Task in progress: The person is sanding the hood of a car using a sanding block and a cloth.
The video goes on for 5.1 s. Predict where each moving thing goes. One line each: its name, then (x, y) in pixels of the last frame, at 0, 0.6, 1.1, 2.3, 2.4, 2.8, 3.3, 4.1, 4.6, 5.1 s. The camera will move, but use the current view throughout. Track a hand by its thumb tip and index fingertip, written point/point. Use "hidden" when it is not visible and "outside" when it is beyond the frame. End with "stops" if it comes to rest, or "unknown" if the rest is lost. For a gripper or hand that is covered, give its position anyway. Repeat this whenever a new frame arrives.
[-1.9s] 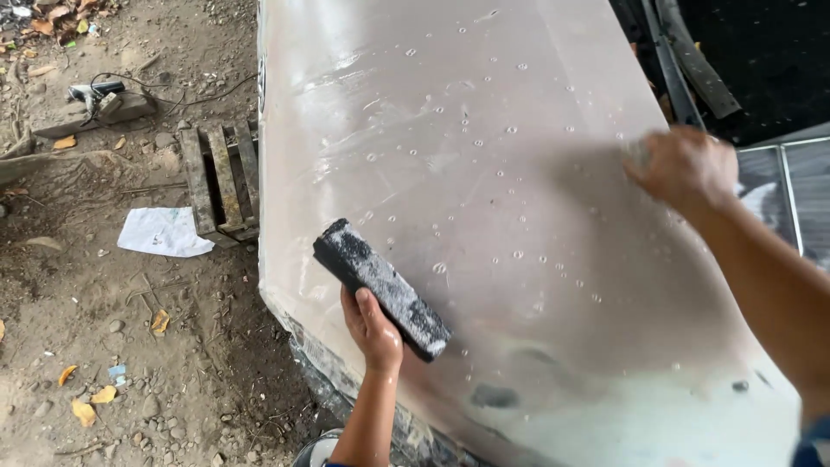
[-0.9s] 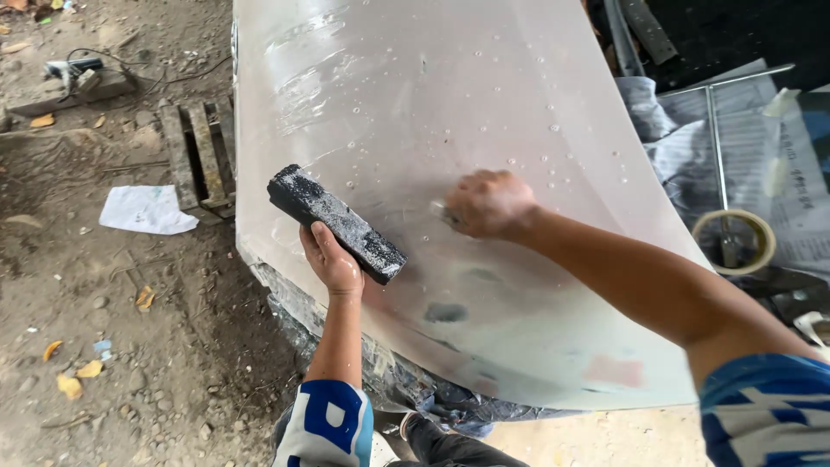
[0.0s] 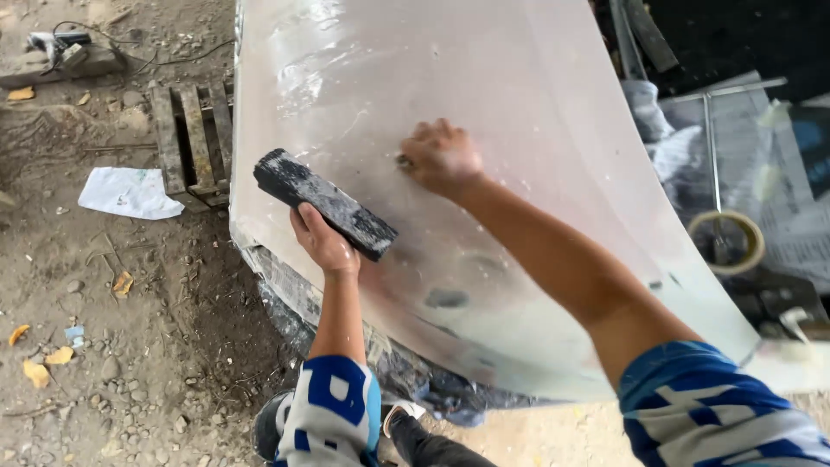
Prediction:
black sanding block: (326, 204) (296, 312) (277, 382) (241, 449) (239, 443) (285, 425) (421, 349) (708, 297) (693, 309) (695, 307)
crumpled grey cloth: (409, 161) (553, 199) (356, 225) (303, 367) (266, 398) (283, 444) (385, 343) (606, 288) (414, 170) (576, 170)
left hand: (301, 203)/(303, 188) (278, 299)/(285, 288) (253, 368)/(260, 358) (214, 448)/(245, 406) (208, 451)/(243, 401) (277, 398)/(281, 376) (377, 338)/(379, 309) (596, 297)/(614, 272) (423, 183)/(398, 169) (549, 182)/(557, 161)
right hand: (412, 153)/(418, 146) (542, 200)/(557, 200) (341, 259)/(329, 245) (298, 359)/(293, 336) (274, 406)/(271, 372) (297, 458)/(309, 391) (403, 388)/(454, 314) (680, 318)/(733, 283) (674, 335)/(704, 301) (674, 335)/(701, 299)

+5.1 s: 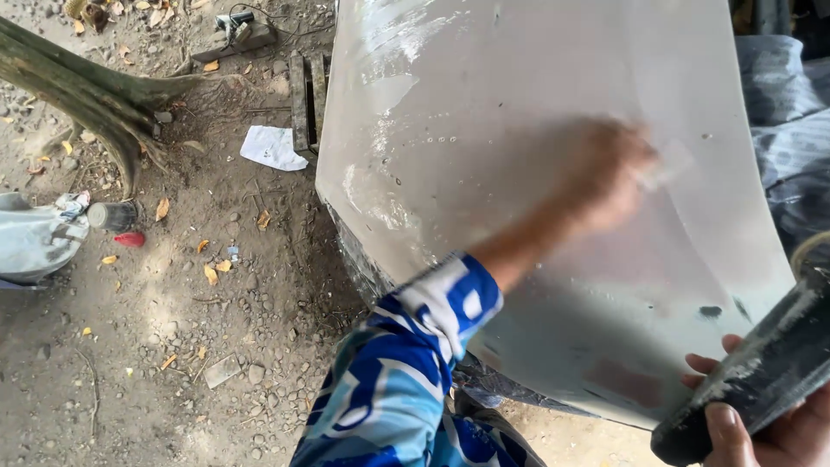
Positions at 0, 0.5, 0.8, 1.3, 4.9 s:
black sanding block: (765, 366) (770, 360) (770, 375) (774, 335) hidden
crumpled grey cloth: (655, 163) (417, 82) (355, 148) (518, 283) (341, 368)
left hand: (617, 175)/(631, 150) (407, 88)/(399, 72) (353, 146)/(349, 144) (509, 286)/(511, 265) (334, 386)/(337, 376)
right hand: (718, 393)/(784, 358) (711, 388)/(780, 345) (716, 396)/(795, 346) (744, 366)/(776, 330) unknown

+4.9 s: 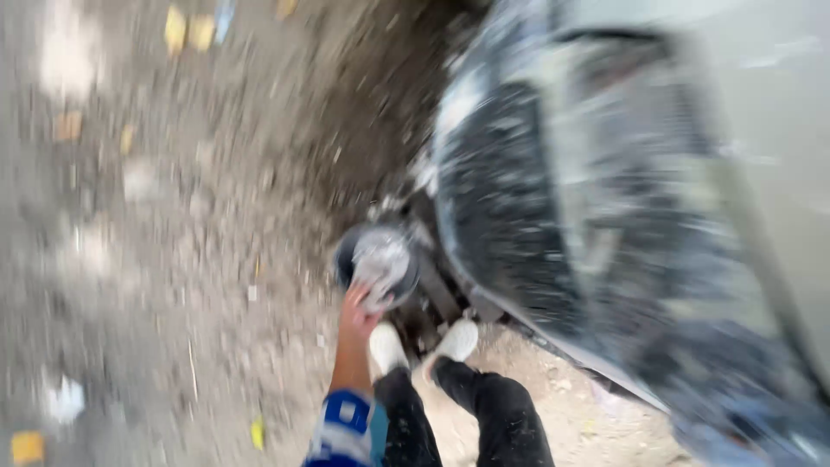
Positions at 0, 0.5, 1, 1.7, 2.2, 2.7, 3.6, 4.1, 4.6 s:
crumpled grey cloth: (380, 266) (775, 225) outside outside outside outside outside outside outside
left hand: (368, 286)/(370, 273) (794, 252)/(781, 175) outside outside outside outside outside outside outside

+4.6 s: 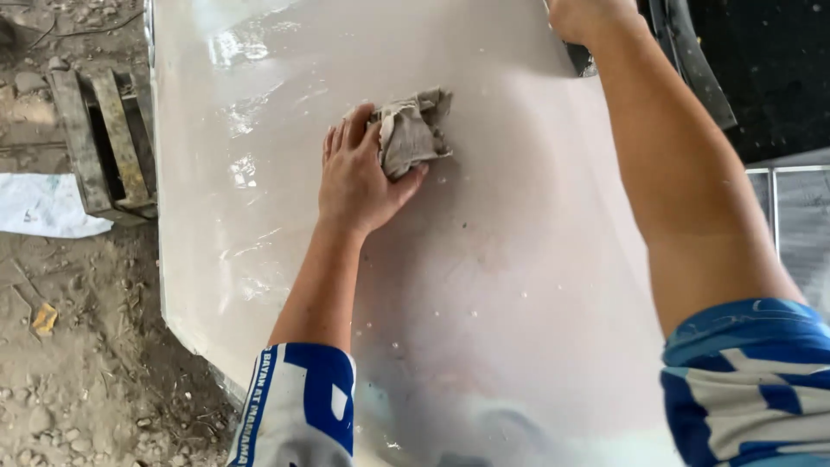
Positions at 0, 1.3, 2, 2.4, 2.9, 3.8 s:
black sanding block: hidden (618, 65) (626, 53) (617, 26) (628, 30) (621, 68)

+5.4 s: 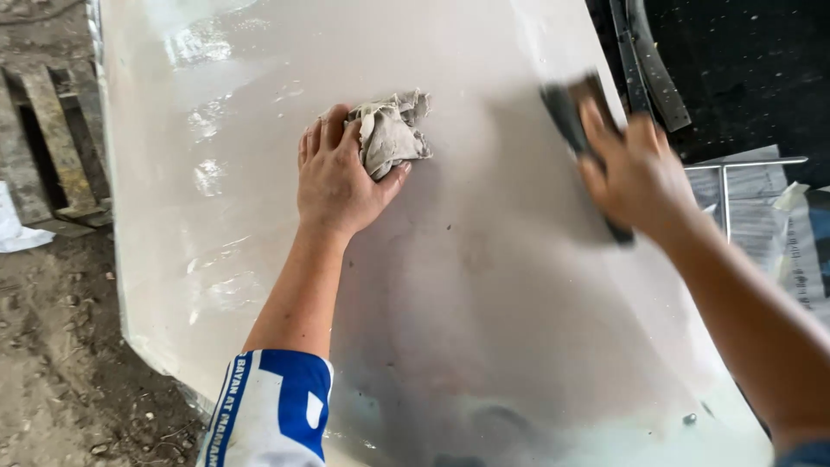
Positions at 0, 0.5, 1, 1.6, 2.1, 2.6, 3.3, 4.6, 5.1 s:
black sanding block: (590, 149) (586, 84) (570, 62) (551, 37) (544, 38) (553, 48) (583, 77) (605, 77) (692, 277)
crumpled grey cloth: (390, 132) (392, 136) (395, 134) (389, 131) (383, 126) (376, 125) (376, 124) (390, 135) (386, 120)
left hand: (403, 164)/(368, 112) (404, 167)/(370, 117) (406, 170)/(371, 121) (404, 163)/(364, 110) (395, 166)/(357, 109) (386, 165)/(345, 112) (392, 158)/(349, 105) (406, 171)/(368, 116) (410, 167)/(342, 86)
right hand: (576, 150)/(584, 87) (570, 83)/(589, 40) unknown

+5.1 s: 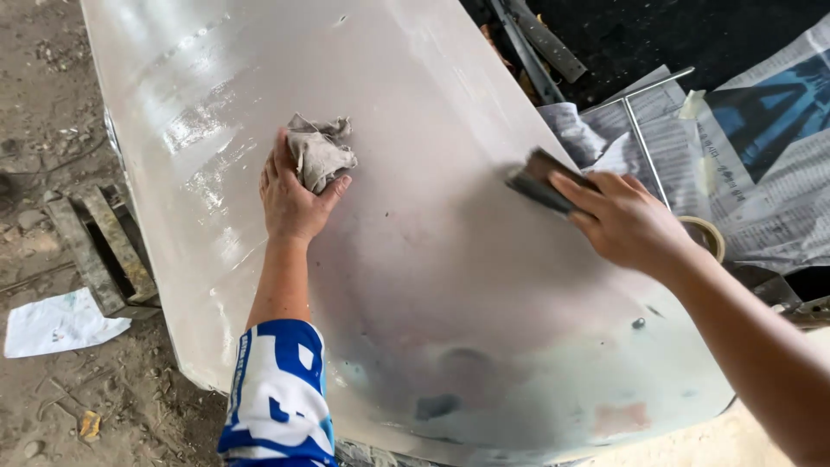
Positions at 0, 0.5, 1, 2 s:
black sanding block: (571, 197) (638, 327) (642, 329) (424, 96)
crumpled grey cloth: (320, 150) (511, 203) (387, 146) (314, 203)
left hand: (348, 179)/(284, 137) (529, 215)/(510, 189) (399, 162)/(378, 138) (333, 214)/(296, 194)
right hand: (572, 220)/(555, 176) (643, 310)/(632, 265) (651, 325)/(652, 269) (423, 119)/(415, 71)

